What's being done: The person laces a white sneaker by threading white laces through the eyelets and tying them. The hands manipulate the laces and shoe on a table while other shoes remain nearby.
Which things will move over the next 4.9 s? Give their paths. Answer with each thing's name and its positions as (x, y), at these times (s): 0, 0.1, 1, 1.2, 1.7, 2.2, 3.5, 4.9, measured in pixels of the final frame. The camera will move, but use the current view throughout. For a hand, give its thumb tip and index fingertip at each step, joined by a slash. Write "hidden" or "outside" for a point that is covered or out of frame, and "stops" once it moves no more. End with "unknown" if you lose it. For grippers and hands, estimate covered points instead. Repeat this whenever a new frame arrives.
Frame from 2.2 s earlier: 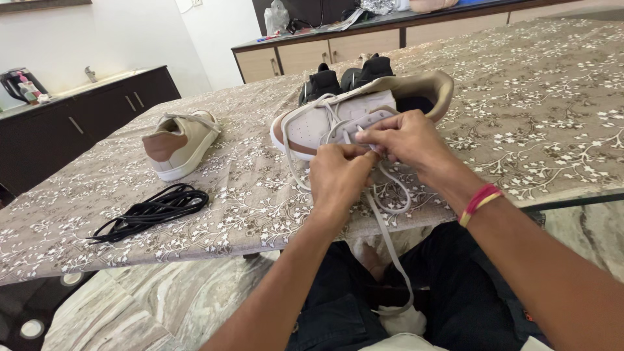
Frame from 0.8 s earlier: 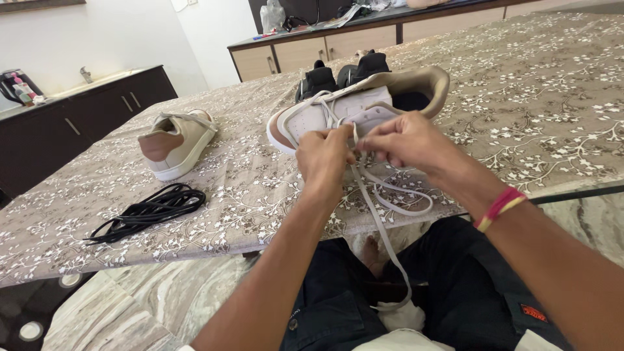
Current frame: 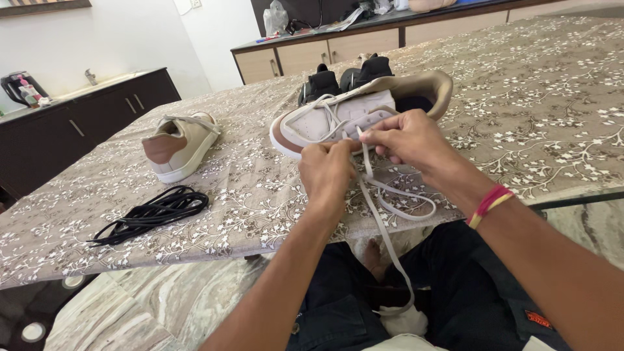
left hand: (348, 144)/(354, 146) (345, 139)/(353, 145) (363, 141)/(362, 149) (349, 137)/(356, 147) (356, 133)/(354, 147) (357, 140)/(357, 156) (356, 138)/(363, 148) (351, 114)/(344, 126)
right hand: (363, 137)/(364, 142) (365, 142)/(365, 146) (364, 129)/(367, 140) (366, 130)/(367, 143) (372, 122)/(372, 144) (361, 131)/(367, 141) (363, 125)/(366, 138) (357, 137)/(363, 133)

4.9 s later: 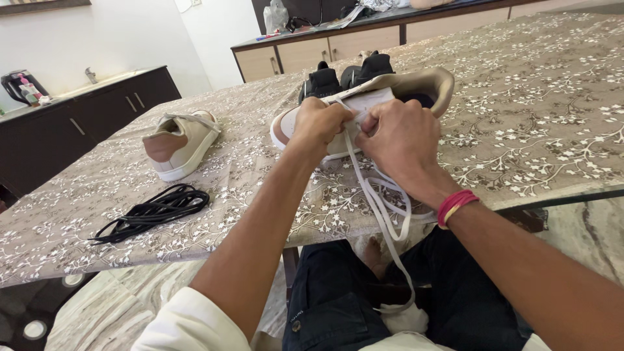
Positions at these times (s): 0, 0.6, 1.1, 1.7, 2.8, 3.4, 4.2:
white sneaker with tan trim: (361, 113) (362, 114) (363, 112) (362, 116) (369, 119) (366, 126) (366, 126)
white shoelace: (365, 181) (367, 182) (368, 181) (370, 181) (391, 133) (377, 147) (346, 178)
left hand: (352, 112)/(345, 124) (346, 112)/(340, 117) (353, 121)/(346, 117) (355, 121)/(339, 101) (340, 129)/(352, 117) (365, 143)/(379, 150) (332, 124)/(345, 131)
right hand: (359, 136)/(364, 131) (364, 130)/(369, 125) (362, 126)/(366, 129) (370, 121)/(368, 127) (537, 75)/(543, 52) (393, 152)/(376, 125) (334, 172)/(330, 167)

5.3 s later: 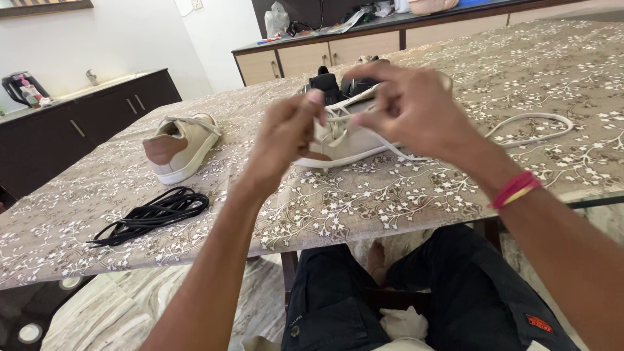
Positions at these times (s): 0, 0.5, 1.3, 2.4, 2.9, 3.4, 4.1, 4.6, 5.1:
white shoelace: (346, 127) (354, 118) (359, 126) (364, 127) (362, 128) (363, 126) (351, 115) stops
left hand: (312, 93)/(319, 129) (283, 105)/(294, 139) (312, 140)/(317, 147) (343, 121)/(344, 110) (347, 104)/(341, 110) (333, 92)/(330, 100) (343, 94)/(340, 97) (341, 94)/(341, 95) (342, 92)/(340, 92)
right hand: (360, 121)/(352, 89) (416, 80)/(421, 80) (403, 131)/(403, 127) (363, 105)/(361, 100) (351, 99)/(349, 91) (358, 78)/(357, 80) (356, 101)/(371, 84) stops

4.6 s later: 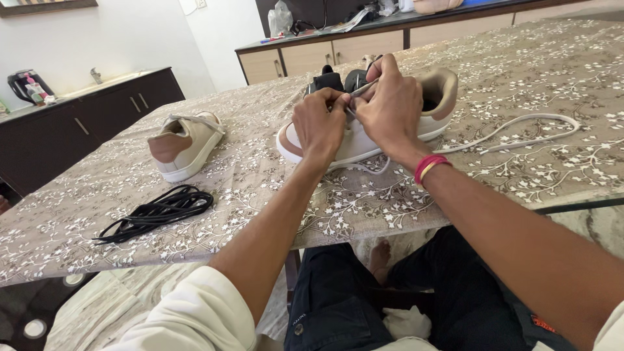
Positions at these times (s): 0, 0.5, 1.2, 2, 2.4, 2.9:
left hand: (344, 95)/(344, 96) (345, 93)/(343, 93) (343, 91)/(343, 90) (334, 89)/(336, 89) (331, 76)/(333, 76) (340, 98)/(349, 87)
right hand: (355, 97)/(371, 78) (359, 99)/(374, 82) (351, 91)/(384, 71) (359, 76)/(372, 72) (351, 102)/(352, 91) (349, 83)/(341, 61)

